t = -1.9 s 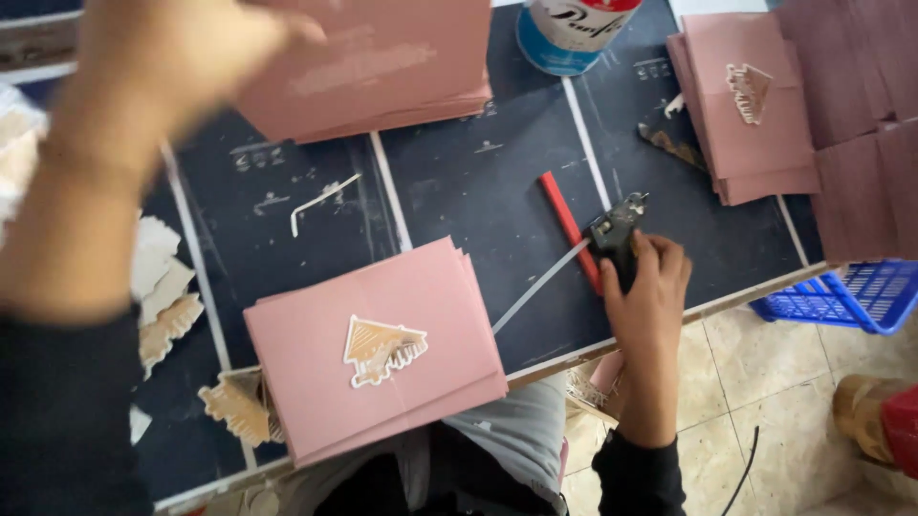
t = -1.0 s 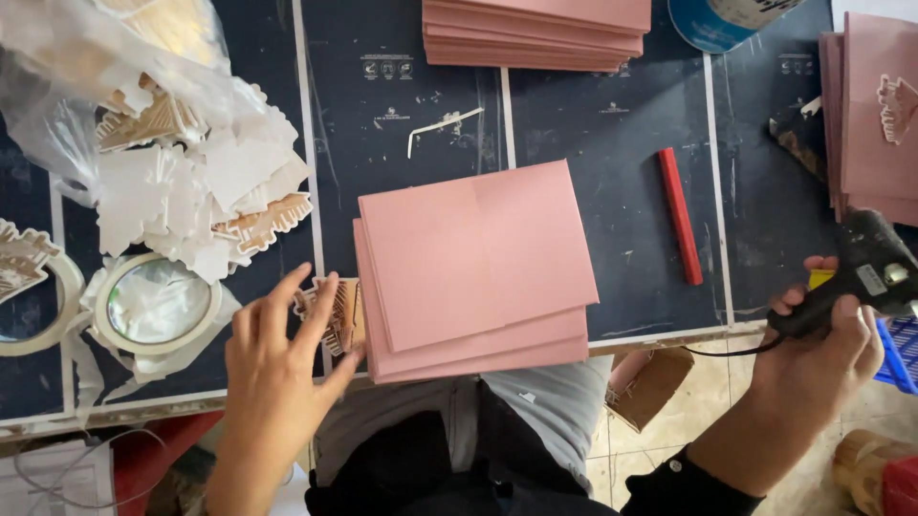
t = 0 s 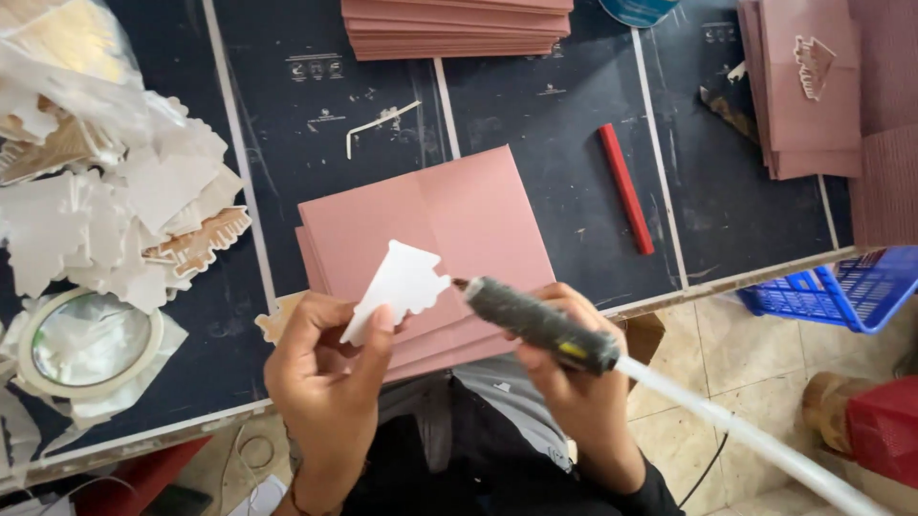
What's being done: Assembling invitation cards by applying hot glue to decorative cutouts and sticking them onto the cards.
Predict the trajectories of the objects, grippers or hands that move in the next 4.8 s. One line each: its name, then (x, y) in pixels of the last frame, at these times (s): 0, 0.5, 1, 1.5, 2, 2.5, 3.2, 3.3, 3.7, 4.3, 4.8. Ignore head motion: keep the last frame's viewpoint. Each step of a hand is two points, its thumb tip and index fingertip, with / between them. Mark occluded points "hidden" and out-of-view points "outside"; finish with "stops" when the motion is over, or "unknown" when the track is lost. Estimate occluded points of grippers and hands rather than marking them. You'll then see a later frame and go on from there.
black hot glue gun: (538, 324) (524, 328) (525, 326) (515, 354) (536, 318) (527, 342) (666, 193) (671, 193) (665, 198) stops
pink invitation card: (426, 241) (426, 241) (426, 241) (426, 241) (426, 241) (426, 241) (426, 241) (426, 241) (426, 241) (422, 270) (416, 283)
gold and white house cutout: (397, 287) (423, 305) (424, 303) (413, 287) (423, 294) (414, 279) (426, 258) (421, 252) (434, 249) (469, 243) (441, 284)
left hand: (384, 312)/(366, 331) (419, 325)/(402, 339) (418, 326)/(402, 341) (400, 313)/(380, 328) (413, 319)/(394, 330) (397, 309)/(381, 318) (399, 289)/(389, 276) (399, 286)/(385, 276) (424, 289)/(417, 301) (441, 340)/(438, 292) (404, 307)/(391, 307)
right hand: (520, 338)/(516, 329) (498, 343)/(514, 327) (498, 340)/(518, 329) (494, 357)/(518, 357) (509, 330)/(533, 327) (504, 347)/(539, 350) (666, 232)/(688, 196) (665, 230)/(696, 190) (434, 315)/(451, 290) (511, 257)/(516, 238) (483, 293)/(487, 286)

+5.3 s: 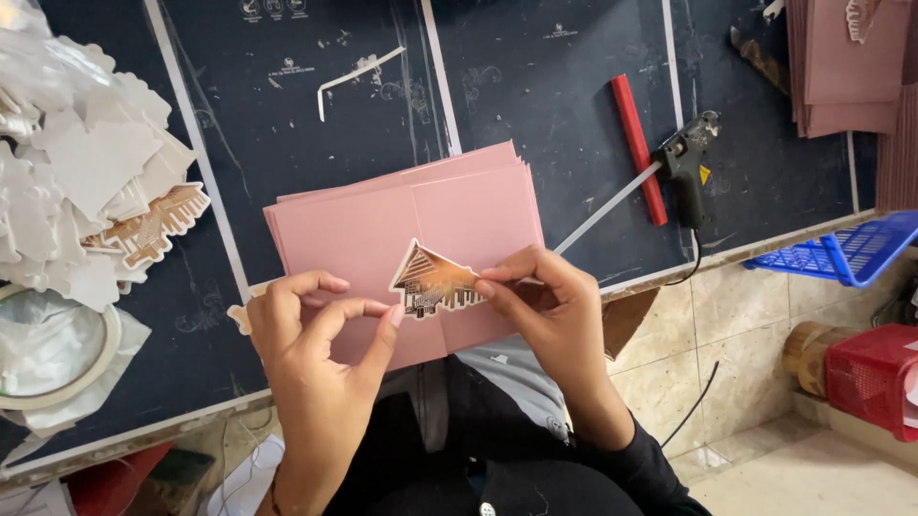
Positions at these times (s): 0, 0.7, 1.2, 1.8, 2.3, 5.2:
black hot glue gun: (686, 162) (686, 162) (686, 162) (686, 162) (686, 162) (781, 193)
gold and white house cutout: (435, 282) (432, 279) (431, 278) (430, 278) (429, 277) (471, 296)
left hand: (401, 306)/(388, 312) (400, 307)/(386, 314) (399, 307)/(387, 316) (399, 306)/(387, 315) (401, 304)/(388, 317) outside
right hand: (481, 286)/(486, 283) (470, 276)/(476, 278) (467, 274)/(476, 277) (465, 273)/(475, 278) (463, 273)/(476, 277) (752, 195)/(751, 193)

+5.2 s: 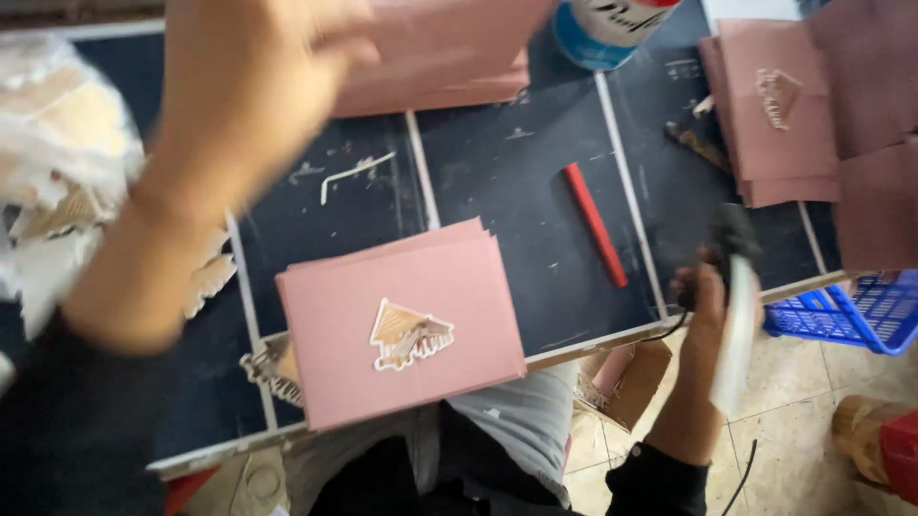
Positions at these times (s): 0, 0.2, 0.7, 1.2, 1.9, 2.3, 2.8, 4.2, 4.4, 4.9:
black hot glue gun: (724, 258) (757, 270) (695, 286) (662, 290) (515, 385) (481, 380) (481, 384) (577, 301) (639, 243) (621, 241)
pink invitation card: (438, 36) (417, 236) (399, 304) stops
gold and white house cutout: (274, 368) (276, 368) (281, 368) (288, 404) (371, 338) (392, 347) (391, 340) (389, 320) (394, 311) (405, 296)
left hand: (370, 51)/(379, 4) (381, 302)/(402, 277) (294, 396)/(261, 342) (324, 436)/(285, 390) (333, 371)/(344, 378) (361, 377)/(376, 388) (357, 372)/(360, 375) (355, 351)/(353, 362) (363, 338)/(361, 336) (383, 328)/(379, 335)
right hand: (705, 261)/(705, 259) (731, 298)/(722, 272) (680, 311)/(660, 296) (649, 314)/(632, 298) (494, 403)/(499, 384) (457, 396)/(479, 382) (454, 398)/(486, 391) (567, 319)/(585, 312) (625, 276)/(647, 249) (547, 294)/(550, 276)

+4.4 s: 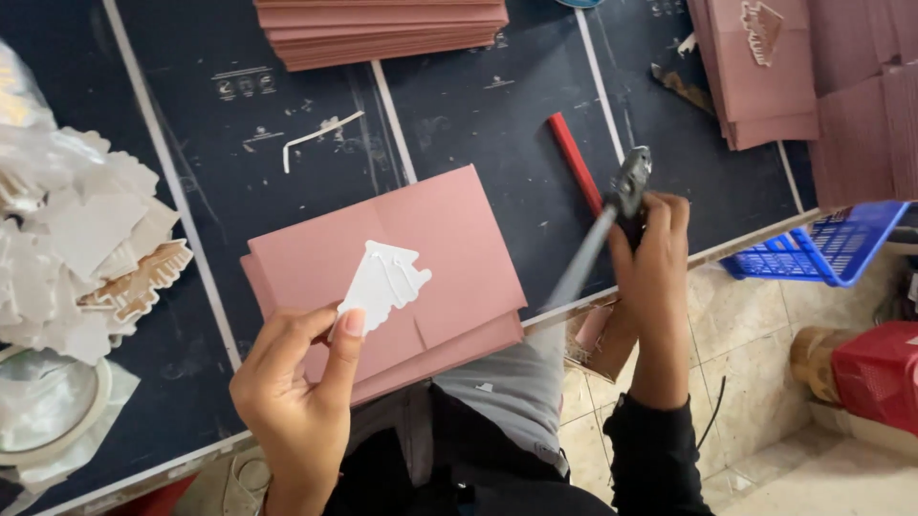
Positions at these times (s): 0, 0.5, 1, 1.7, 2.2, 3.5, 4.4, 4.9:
pink invitation card: (387, 272) (387, 272) (387, 272) (375, 286) stops
gold and white house cutout: (382, 284) (391, 266) (422, 253) (492, 219) (457, 226) (387, 299) stops
left hand: (351, 315)/(348, 314) (371, 303)/(368, 311) (397, 320)/(392, 306) (402, 309)/(395, 298) (383, 312)/(382, 298) (351, 332)/(340, 331) (354, 330)/(346, 341) (356, 331)/(347, 343)
right hand: (615, 228)/(636, 199) (544, 252)/(547, 232) (463, 262)/(467, 265) (532, 240)/(532, 242) (499, 251)/(497, 246) (430, 298)/(426, 281) (415, 291)/(413, 282) (414, 291)/(414, 280)

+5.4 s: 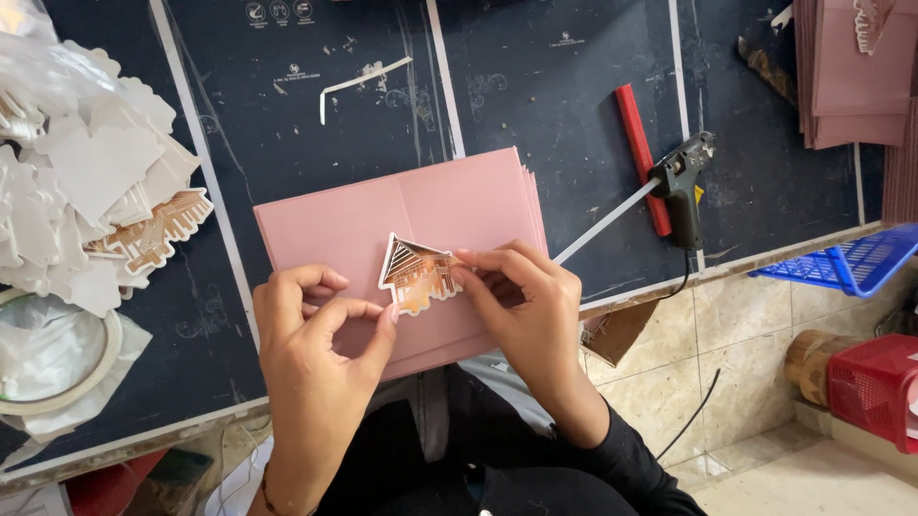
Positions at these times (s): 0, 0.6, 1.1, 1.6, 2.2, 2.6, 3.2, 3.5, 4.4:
black hot glue gun: (681, 179) (681, 179) (681, 179) (681, 179) (681, 185) (682, 182) (729, 202) (730, 203) (737, 215)
gold and white house cutout: (420, 274) (420, 272) (418, 271) (441, 297) stops
left hand: (392, 304)/(381, 319) (392, 304)/(381, 315) (393, 301)/(378, 319) (440, 265)/(345, 125) (465, 180)/(421, 82) (490, 225)/(449, 129) outside outside outside
right hand: (455, 269)/(456, 257) (454, 267)/(457, 256) (456, 265)/(456, 259) (542, 238)/(560, 211) (666, 231)/(706, 205) (672, 213)/(707, 180) (709, 227)/(721, 217) (716, 225)/(719, 214) (729, 220)/(719, 214)

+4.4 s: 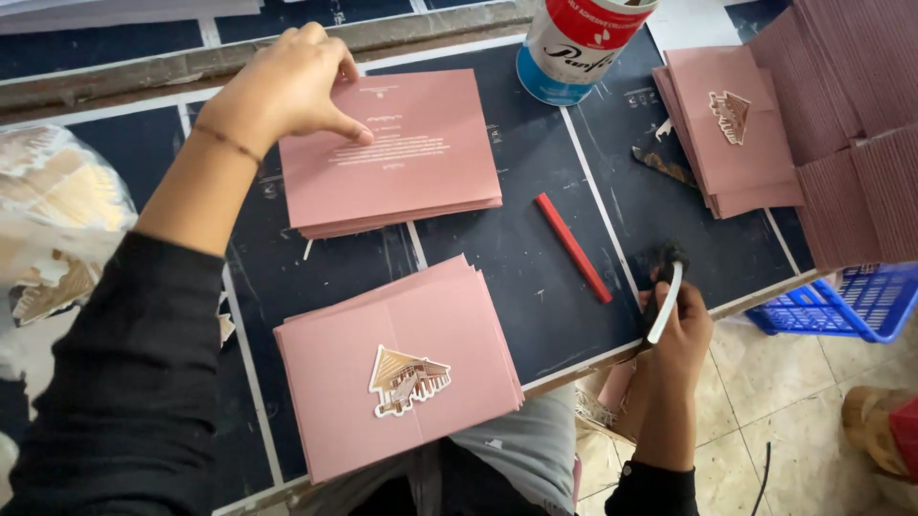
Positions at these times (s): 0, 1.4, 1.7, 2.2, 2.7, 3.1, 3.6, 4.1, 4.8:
black hot glue gun: (668, 280) (677, 290) (701, 280) (683, 289) (672, 302) (581, 332) (574, 332) (482, 394) (479, 389)
pink invitation card: (390, 148) (394, 156) (411, 348) (404, 359) stops
gold and white house cutout: hidden hidden hidden (193, 344) (140, 350) (180, 363) (210, 374) (351, 357) (396, 370)
left hand: (367, 145)/(347, 82) (364, 147)/(358, 110) (414, 411)/(416, 400) (226, 355)/(191, 344) (124, 371)/(103, 379) (179, 377)/(177, 395) (233, 405)/(228, 397) (338, 392)/(321, 409) (387, 400)/(374, 403)
right hand: (662, 285)/(655, 281) (675, 286)/(661, 277) (703, 288)/(687, 277) (687, 322)/(664, 290) (680, 341)/(654, 304) (589, 364)/(559, 343) (580, 360)/(552, 345) (470, 429)/(474, 410) (466, 407)/(479, 392)

